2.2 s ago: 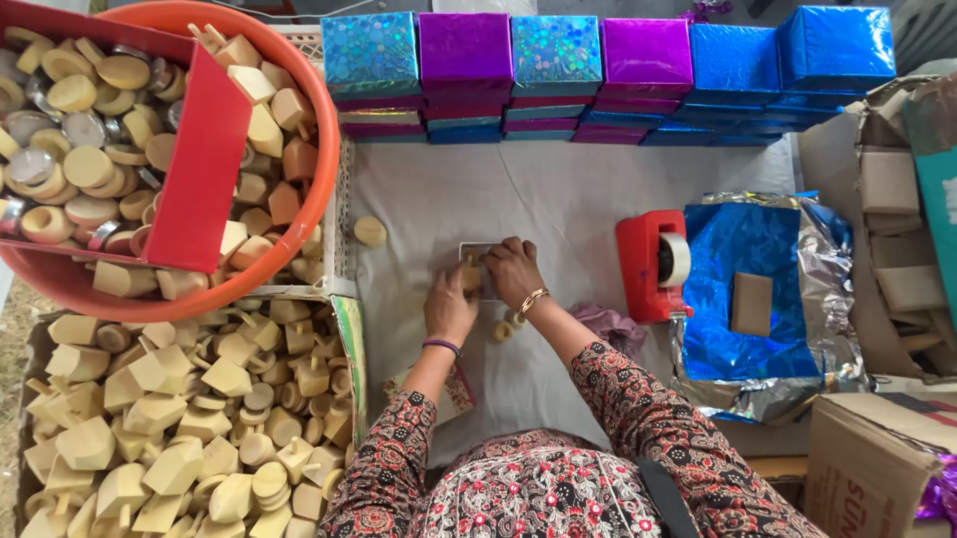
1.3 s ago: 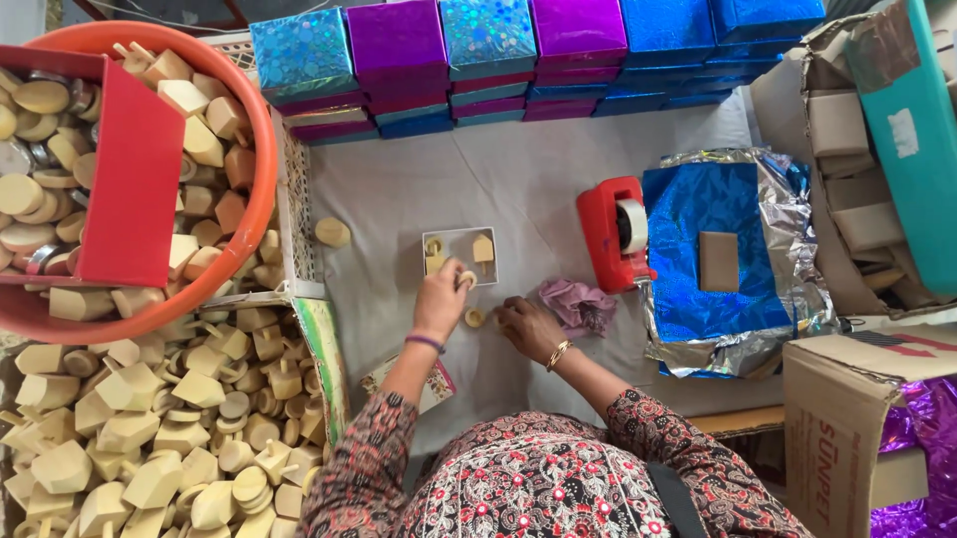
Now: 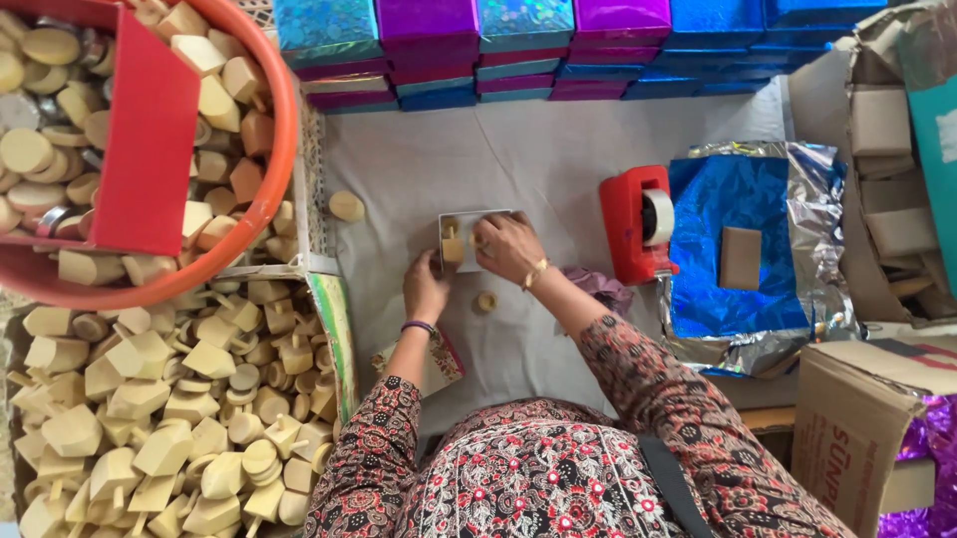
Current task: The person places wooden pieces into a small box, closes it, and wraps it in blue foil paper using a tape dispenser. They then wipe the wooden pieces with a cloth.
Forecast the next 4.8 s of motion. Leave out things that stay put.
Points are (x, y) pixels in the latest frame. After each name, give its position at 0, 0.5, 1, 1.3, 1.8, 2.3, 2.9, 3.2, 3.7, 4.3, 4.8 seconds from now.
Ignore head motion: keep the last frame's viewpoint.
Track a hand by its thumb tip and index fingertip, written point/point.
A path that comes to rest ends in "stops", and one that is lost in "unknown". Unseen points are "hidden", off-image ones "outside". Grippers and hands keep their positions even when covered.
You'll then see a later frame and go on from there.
small white box tray: (476, 241) (480, 238) (480, 238) (480, 238) (480, 238) (507, 233) (494, 251) (488, 259) (478, 273) (481, 275) (476, 282)
floral printed box lid: (429, 363) (429, 363) (429, 363) (429, 363) (455, 349) (490, 232) (514, 237) (503, 235) (476, 246) stops
small round wooden piece: (484, 302) (482, 275) (479, 247) (477, 248) (497, 245) hidden hidden hidden hidden hidden hidden
left hand: (455, 262)/(440, 252) (480, 312)/(484, 294) (481, 259)/(478, 233) (474, 257)/(477, 253) (442, 388)/(451, 317) (462, 272)/(488, 191) (495, 275)/(512, 199) (517, 263)/(509, 207) (448, 267)/(441, 268) (450, 272)/(442, 269) (442, 271)/(443, 267)
right hand: (476, 250)/(476, 231) (488, 246)/(490, 233) (553, 299)/(556, 285) (550, 292)/(557, 269) (531, 277)/(538, 252) (534, 257)/(543, 230) (523, 264)/(519, 236) (518, 258)/(515, 244) (514, 258)/(509, 246) (515, 250)/(513, 256) (511, 267)/(512, 261)

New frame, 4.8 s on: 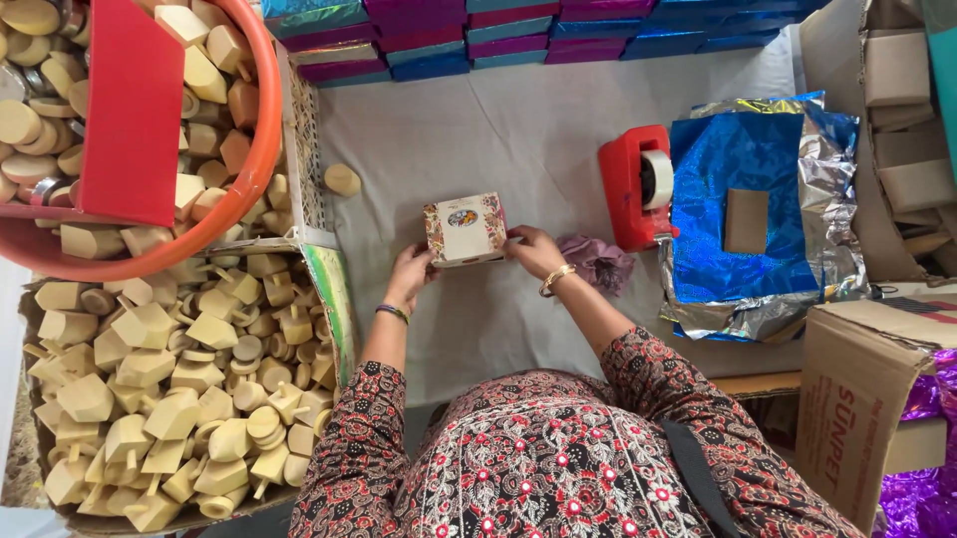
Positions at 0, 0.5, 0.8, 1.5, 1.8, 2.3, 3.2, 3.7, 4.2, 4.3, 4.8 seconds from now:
floral printed box lid: (465, 229) (469, 231) (466, 234) (473, 231) (484, 233) (520, 239) stops
flat brown block: (746, 221) (746, 221) (746, 221) (746, 221) (746, 221) (740, 224) (798, 234) (849, 238) (835, 251) (832, 252) (728, 262)
left hand: (434, 249)/(437, 245) (443, 251)/(437, 252) (459, 255)/(424, 212) (481, 248)/(462, 210) (481, 243)/(462, 204) (634, 286)/(630, 278) (706, 274)/(699, 271) (730, 250)/(723, 251) (736, 247)/(729, 243) (733, 244)/(725, 244) (745, 247)/(737, 245)
right hand: (501, 241)/(503, 236) (504, 257)/(509, 252) (499, 250)/(518, 215) (486, 243)/(492, 198) (546, 229)/(563, 191) (722, 240)/(777, 221) (780, 244)/(827, 229) (831, 257)/(876, 237) (816, 267)/(858, 251) (812, 266)/(853, 252) (738, 267)/(769, 247)

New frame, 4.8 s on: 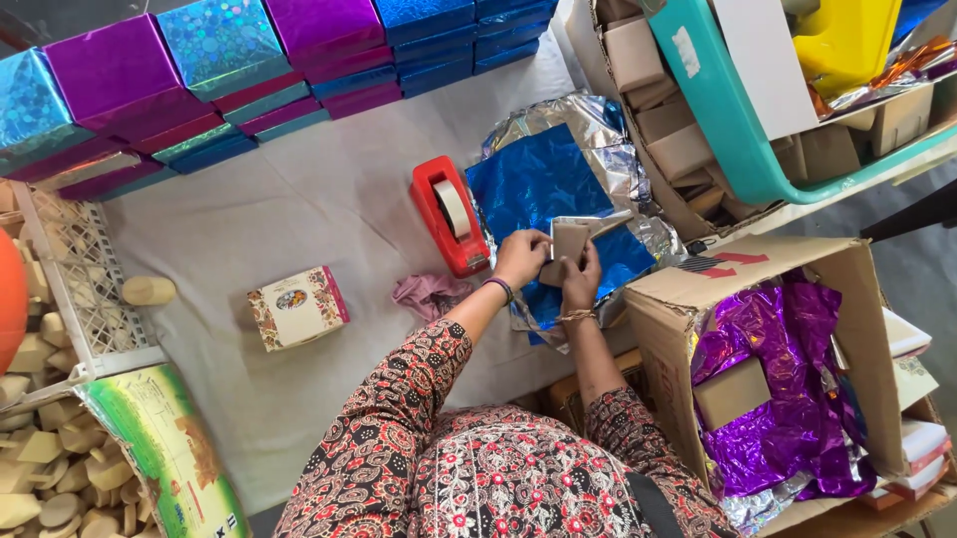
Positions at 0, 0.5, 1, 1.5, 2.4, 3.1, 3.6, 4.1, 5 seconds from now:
flat brown block: (565, 251) (585, 266) (584, 282) (592, 295) (583, 270) (550, 257) (558, 243) (569, 234) (566, 269)
blue and silver foil sheet: (550, 202) (551, 201) (547, 199) (560, 202) (543, 212) (553, 188) (556, 176) (489, 55) (361, 414)
left hand: (552, 242)/(550, 240) (550, 256)/(547, 249) (558, 273)/(547, 261) (559, 257)/(541, 256) (549, 257)/(547, 257) (542, 204)/(545, 209) (519, 144)/(521, 153) (362, 26)/(366, 20) (338, 430)/(348, 411)
right hand: (563, 257)/(585, 232) (605, 268)/(605, 249) (600, 264)/(571, 263) (617, 275)/(587, 270) (604, 251)/(572, 247) (574, 242)/(556, 223) (571, 238)/(567, 234) (584, 223)/(581, 220) (425, 408)/(390, 366)

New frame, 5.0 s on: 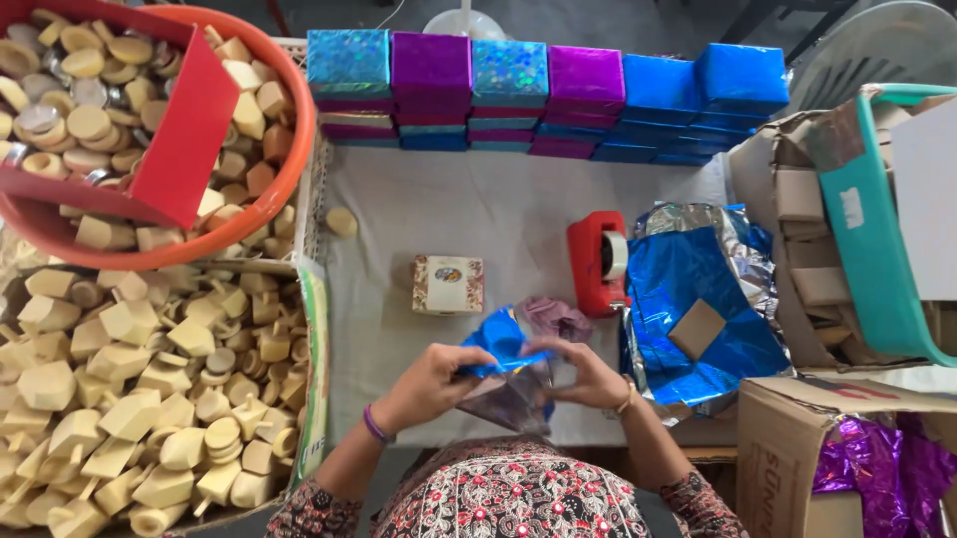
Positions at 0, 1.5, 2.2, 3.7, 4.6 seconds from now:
floral printed box lid: (449, 284) (405, 376) (428, 359) (457, 296) (454, 283)
blue and silver foil sheet: (507, 371) (421, 309) (462, 297) stops
left hand: (483, 377)/(494, 366) (416, 421)/(387, 344) (428, 402)/(424, 330) (464, 377)/(460, 314) (448, 326)/(450, 318)
right hand: (539, 400)/(525, 351) (428, 303)/(415, 304) (504, 261)/(502, 244) (502, 385)/(491, 363) (507, 329)/(502, 322)

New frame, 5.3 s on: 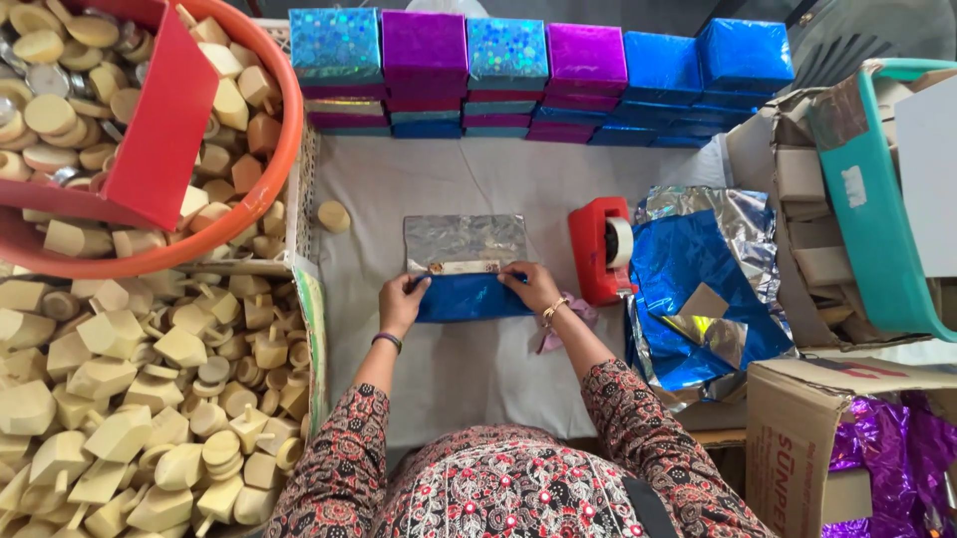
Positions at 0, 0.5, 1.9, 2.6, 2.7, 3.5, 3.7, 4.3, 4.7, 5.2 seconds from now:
strip of clear tape: hidden hidden hidden hidden hidden (629, 267) (625, 271) (628, 295) (630, 294) (633, 308)
left hand: (429, 279)/(420, 285) (429, 282)/(420, 286) (452, 280)/(442, 260) (455, 276)/(443, 255) (456, 276)/(444, 255) (455, 274)/(443, 254) (455, 275)/(442, 254) (454, 277)/(443, 256) stops
right hand: (499, 276)/(502, 272) (499, 278)/(504, 275) (474, 292)/(481, 260) (640, 263)/(654, 254) (628, 271)/(632, 267) (637, 268)/(633, 272) (629, 271)/(632, 270) (620, 295)/(630, 291) (623, 295)/(630, 293) (621, 321)/(621, 318)

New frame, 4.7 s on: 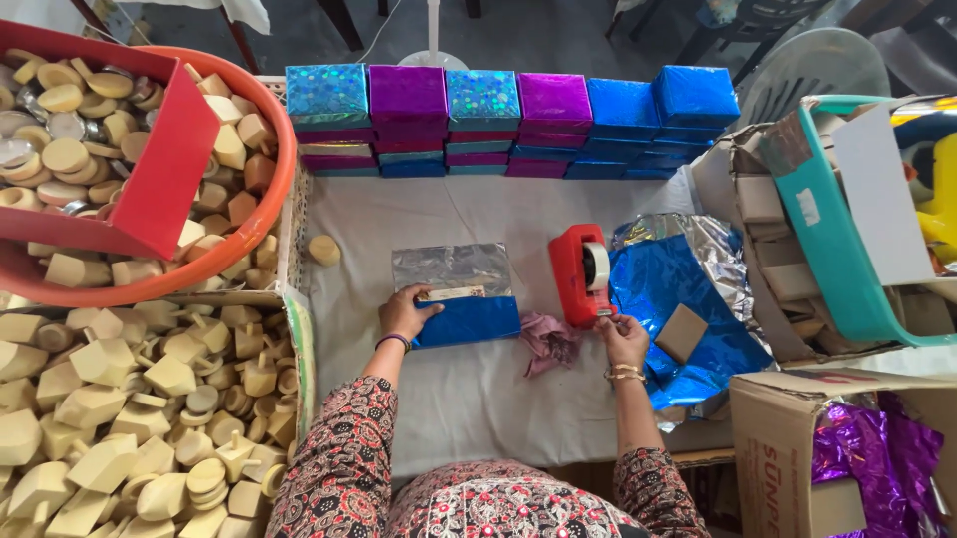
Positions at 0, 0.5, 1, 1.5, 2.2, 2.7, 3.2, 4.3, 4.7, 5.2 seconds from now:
blue and silver foil sheet: (455, 294) (459, 300) (460, 298) (456, 299) (457, 299) (459, 298) (455, 296) (463, 311) stops
strip of clear tape: (610, 317) (613, 329) (511, 301) (460, 300) (451, 300) hidden hidden hidden hidden hidden
left hand: (442, 307)/(430, 288) (446, 309)/(434, 290) (448, 310)/(437, 292) (450, 314)/(438, 294) (450, 314)/(439, 294) (451, 312)/(440, 293) (409, 277)/(402, 266) (431, 323)/(438, 320) (432, 330)/(437, 316) (408, 283)/(393, 279)
right hand: (603, 317)/(610, 316) (604, 342)/(603, 340) (512, 308)/(512, 299) (463, 304)/(464, 297) (462, 306)/(461, 304) (470, 297)/(467, 269) (491, 263)/(484, 249) (507, 305)/(501, 301) (473, 351)/(465, 299) (475, 339)/(462, 308)

